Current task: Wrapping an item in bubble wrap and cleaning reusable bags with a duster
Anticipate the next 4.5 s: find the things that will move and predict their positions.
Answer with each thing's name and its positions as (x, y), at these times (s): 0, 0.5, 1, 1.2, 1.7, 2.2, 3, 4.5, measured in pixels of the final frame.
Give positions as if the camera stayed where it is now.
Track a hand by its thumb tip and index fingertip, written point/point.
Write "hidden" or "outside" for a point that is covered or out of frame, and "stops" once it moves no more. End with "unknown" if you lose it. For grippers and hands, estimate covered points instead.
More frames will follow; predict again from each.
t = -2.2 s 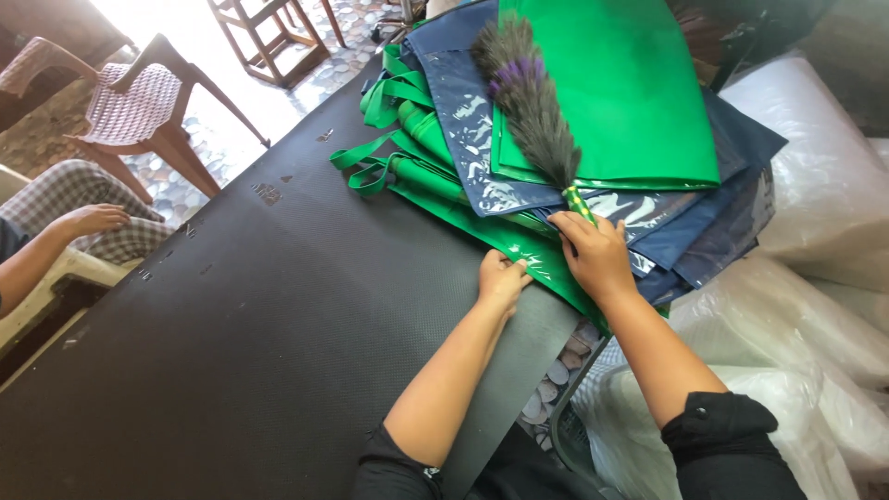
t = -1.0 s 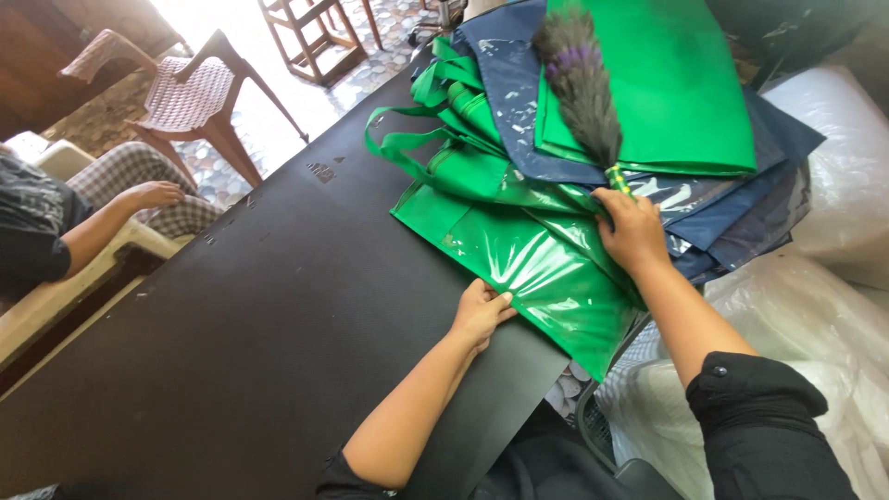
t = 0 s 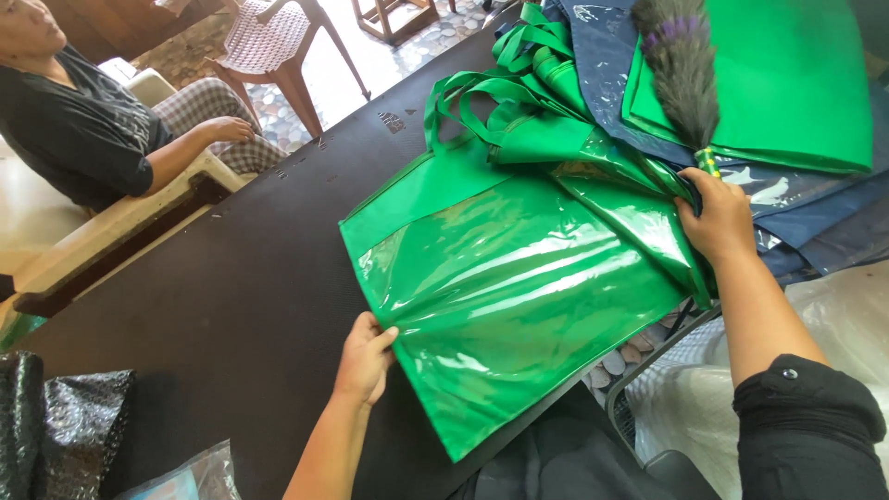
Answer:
green tote bag with clear panel: (493, 285) (399, 320) (388, 326) (385, 331) (365, 313) (358, 300) (362, 295) (325, 305)
feather duster: (685, 81) (685, 81) (685, 81) (685, 81) (685, 81) (685, 81) (685, 81) (506, 84)
left hand: (395, 329)/(390, 321) (212, 410)/(200, 401) (264, 456)/(212, 433) (273, 460)/(234, 436) (256, 455)/(198, 448) (256, 457)/(199, 454) (307, 453)/(252, 441) (297, 461)/(244, 446)
right hand: (680, 202)/(682, 174) (674, 204)/(677, 173) (579, 216)/(589, 199) (500, 242)/(492, 238) (514, 206)/(523, 186) (546, 183)/(578, 154) (634, 274)/(669, 248) (564, 199)/(567, 199)

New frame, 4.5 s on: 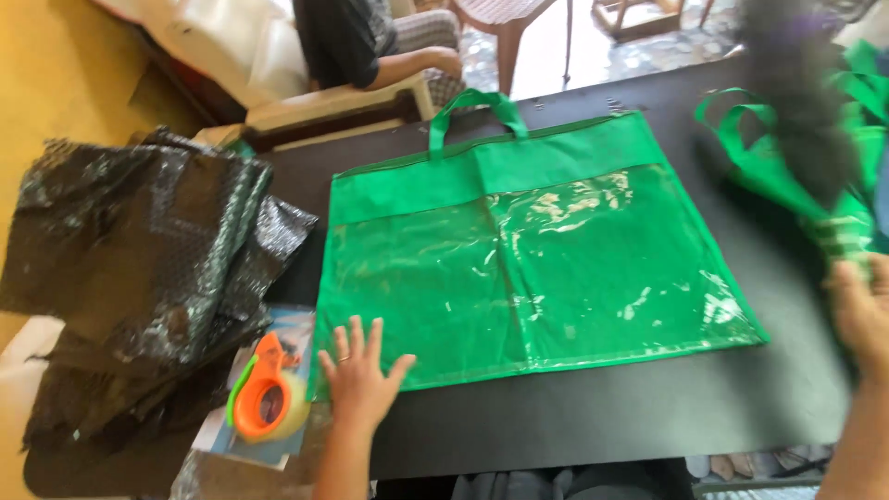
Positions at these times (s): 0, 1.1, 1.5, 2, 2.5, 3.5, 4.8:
feather duster: (806, 118) (463, 215) (446, 272) (498, 287) (541, 284) (529, 253) (643, 276)
left hand: (409, 359)/(375, 322) (414, 351)/(351, 324) (416, 352)/(358, 330) (415, 350)/(355, 325) (408, 353)/(361, 319) (396, 259)/(364, 244) (400, 269)/(363, 253)
right hand: (798, 268)/(800, 270) (571, 235)/(572, 235) (561, 265)/(557, 252) (622, 257)/(612, 257) (685, 275)/(665, 268) (665, 271)/(646, 261) (788, 359)/(770, 343)

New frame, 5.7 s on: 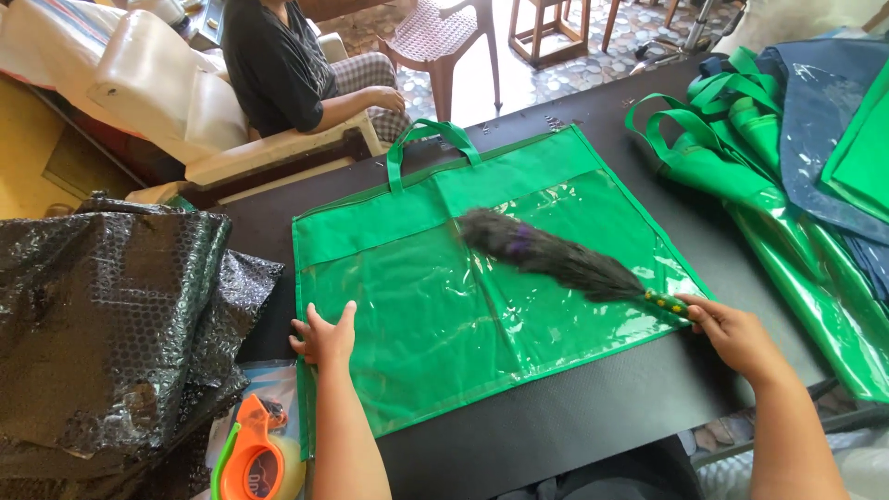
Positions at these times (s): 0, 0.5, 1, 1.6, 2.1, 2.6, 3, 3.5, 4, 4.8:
green tote bag with clear panel: (479, 285) (484, 283) (483, 272) (500, 257) (550, 263) (513, 242) (495, 255) (491, 253) (491, 269) (497, 248)
feather duster: (563, 261) (551, 261) (816, 158) (703, 254) (703, 254) (703, 254) (703, 254) (703, 254) (703, 254) (782, 260)
left hand: (351, 304)/(309, 307) (338, 304)/(297, 306) (322, 316)/(307, 302) (370, 307)/(387, 303) (486, 379)/(489, 385) (369, 297)/(378, 302) (352, 302)/(350, 290) (358, 301)/(336, 262) (326, 326)/(308, 298) (450, 387)/(446, 361)
right hand: (697, 307)/(686, 294) (686, 310)/(673, 294) (826, 288)/(859, 271) (528, 348)/(521, 301) (492, 337)/(487, 305) (521, 383)/(509, 345) (624, 344)/(603, 319) (613, 292)/(617, 278) (646, 313)/(654, 272) (758, 265)/(768, 275)

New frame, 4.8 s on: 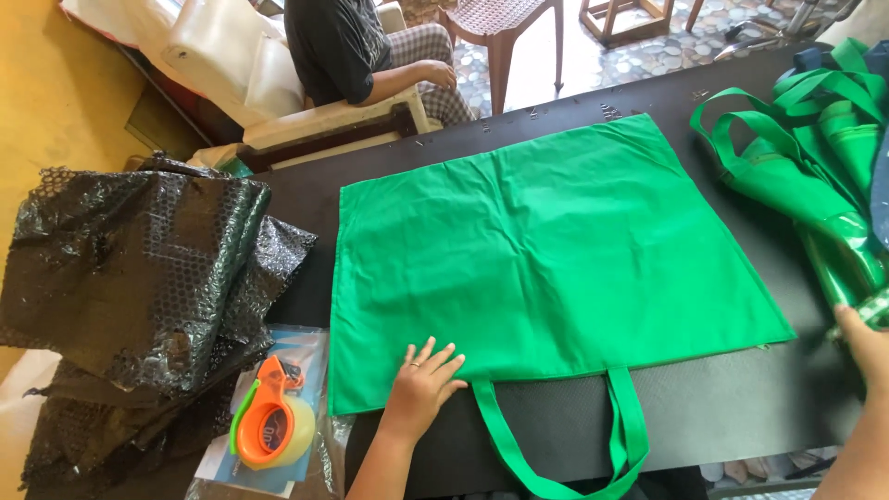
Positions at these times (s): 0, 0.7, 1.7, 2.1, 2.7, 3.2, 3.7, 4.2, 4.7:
feather duster: (870, 308) (466, 315) (446, 236) (455, 215) (458, 270) (520, 282) (541, 249) (544, 242) (550, 251)
left hand: (464, 386)/(463, 359) (473, 397)/(462, 375) (465, 383)/(463, 366) (472, 388)/(459, 329) (472, 390)/(458, 333) (471, 390)/(457, 334) (468, 391)/(455, 334) (467, 391)/(455, 334) (530, 458)/(538, 376)
right hand: (839, 301)/(850, 314) (629, 309)/(591, 299) (580, 268)/(564, 253) (576, 268)/(564, 248) (601, 279)/(586, 270) (663, 288)/(646, 275) (682, 280)/(666, 262) stops

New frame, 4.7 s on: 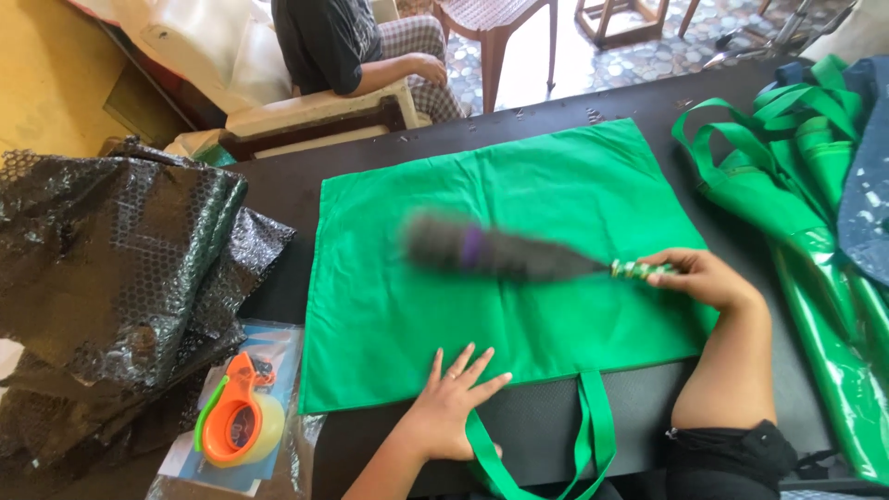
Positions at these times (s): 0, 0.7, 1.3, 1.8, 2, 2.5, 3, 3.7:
green tote bag with clear panel: (503, 271) (503, 271) (503, 271) (503, 271) (503, 271) (503, 271) (512, 267) (470, 269)
feather duster: (521, 256) (651, 239) (678, 227) (687, 220) (608, 280) (641, 241) hidden hidden
left hand: (499, 458)/(510, 377) (589, 390)/(581, 320) (581, 365)/(582, 327) (585, 369)/(581, 329) (585, 379)/(583, 328) (574, 355)/(582, 329) (558, 335)/(562, 319) (556, 265)/(565, 269)
right hand: (651, 282)/(638, 264) (751, 334)/(757, 315) (743, 328)/(753, 307) (748, 333)/(760, 309) (731, 353)/(733, 328) (746, 335)/(753, 314) (747, 329)/(794, 314) (566, 321)/(583, 273)

